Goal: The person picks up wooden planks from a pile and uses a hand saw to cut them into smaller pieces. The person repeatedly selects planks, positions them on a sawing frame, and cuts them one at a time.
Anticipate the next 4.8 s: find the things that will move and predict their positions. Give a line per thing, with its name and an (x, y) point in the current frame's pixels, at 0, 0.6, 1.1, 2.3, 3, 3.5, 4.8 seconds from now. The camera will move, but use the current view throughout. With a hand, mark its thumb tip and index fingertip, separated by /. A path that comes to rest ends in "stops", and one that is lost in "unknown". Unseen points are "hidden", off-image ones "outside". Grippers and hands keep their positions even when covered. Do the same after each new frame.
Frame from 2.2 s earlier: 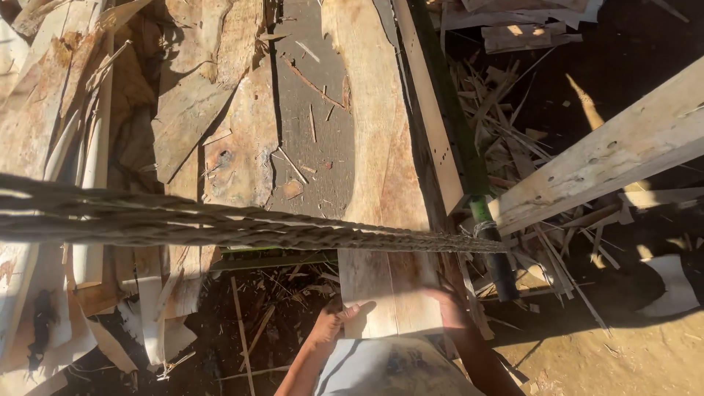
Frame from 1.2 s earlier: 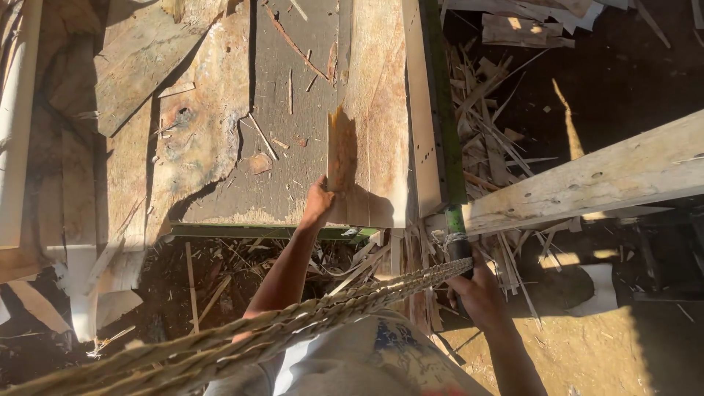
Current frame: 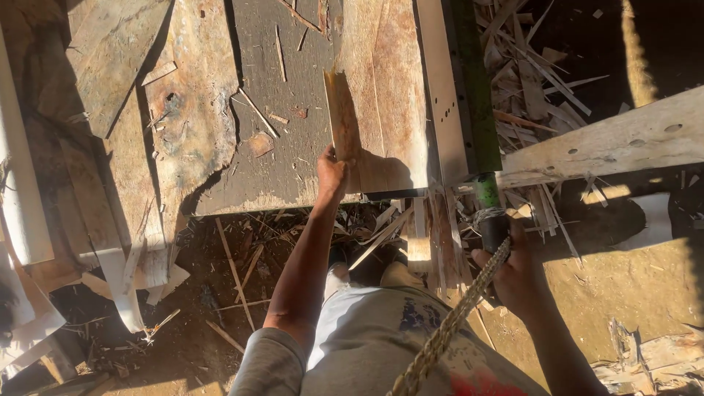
thin wood veneer plank: (380, 99) (363, 96) (350, 96) (353, 72) (345, 126) (352, 134) (365, 147)
green cutter blade arm with black handle: (477, 116) (452, 112) (455, 98) (453, 85) (461, 116) (459, 108) (460, 121)
left hand: (352, 165)/(341, 143) (334, 181)/(319, 161) (397, 215)/(364, 175) (310, 148)/(317, 133) (335, 196)/(327, 188) (343, 214)/(339, 195) (344, 228)/(342, 202)
right hand: (474, 256)/(485, 227) (449, 248)/(465, 229) (461, 251)/(473, 234) (459, 243)/(470, 226) (456, 253)/(470, 237) (455, 252)/(470, 230) (459, 245)/(470, 232)

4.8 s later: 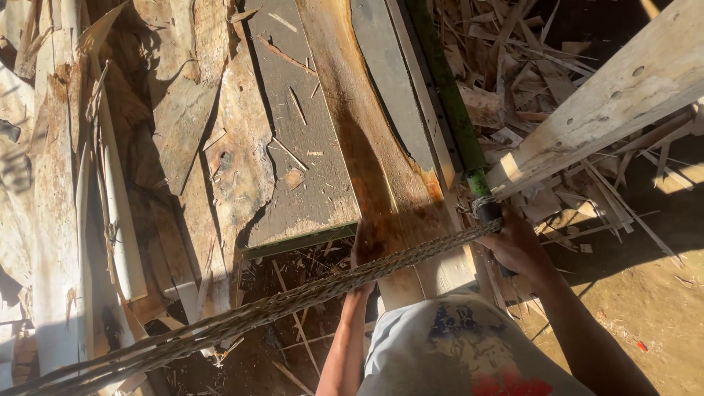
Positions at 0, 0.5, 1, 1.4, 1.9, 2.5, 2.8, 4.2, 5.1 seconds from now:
thin wood veneer plank: (376, 165) (384, 162) (385, 164) (387, 163) (393, 143) (393, 133) (396, 150) (362, 151) (378, 157)
green cutter blade arm with black handle: (460, 126) (439, 112) (405, 128) (412, 138) (420, 132) (418, 131) (420, 137) (418, 124) (418, 124)
left hand: (369, 238)/(366, 217) (383, 253)/(368, 227) (390, 242)/(372, 215) (388, 238)/(373, 212) (391, 196)/(372, 174) (373, 166)/(371, 155) (373, 173)/(365, 163) (359, 191)/(369, 189) (378, 241)/(379, 231)
right hand: (474, 234)/(487, 222) (480, 231)/(482, 215) (463, 241)/(468, 226) (455, 248)/(467, 232) (466, 243)/(480, 228) (461, 238)/(475, 222) (469, 239)/(484, 224) (471, 269)/(463, 259) (439, 279)/(433, 262)

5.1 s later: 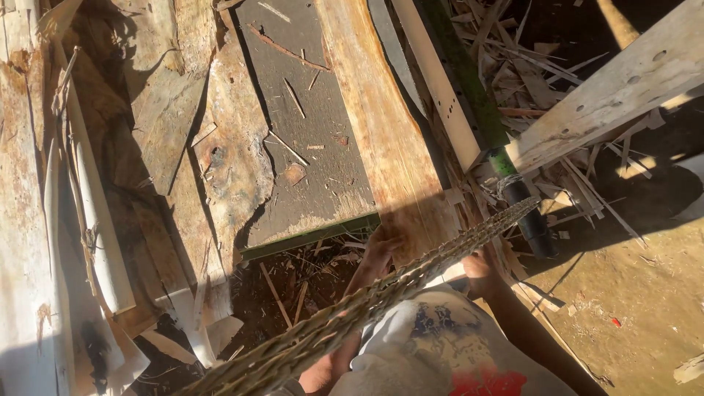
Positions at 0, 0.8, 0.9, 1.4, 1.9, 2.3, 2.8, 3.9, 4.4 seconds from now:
thin wood veneer plank: (394, 148) (397, 122) (400, 116) (401, 122) (405, 121) (402, 130) (412, 121) (383, 165) (380, 163)
green cutter blade arm with black handle: (484, 116) (496, 103) (499, 101) (493, 97) (472, 97) (462, 111) (465, 124) (483, 127) (483, 127)
left hand: (403, 235)/(402, 225) (418, 223)/(407, 209) (419, 220)/(407, 203) (439, 243)/(408, 213) (423, 216)/(404, 191) (414, 209)/(394, 185) (404, 178)/(392, 148) (390, 231)/(391, 226) (389, 223)/(390, 225)
right hand: (460, 268)/(453, 252) (537, 223)/(533, 205) (556, 209)/(529, 205) (533, 235)/(528, 200) (516, 226)/(513, 197) (509, 233)/(510, 202) (483, 233)/(497, 200) (503, 234)/(501, 216) (447, 262)/(448, 252)

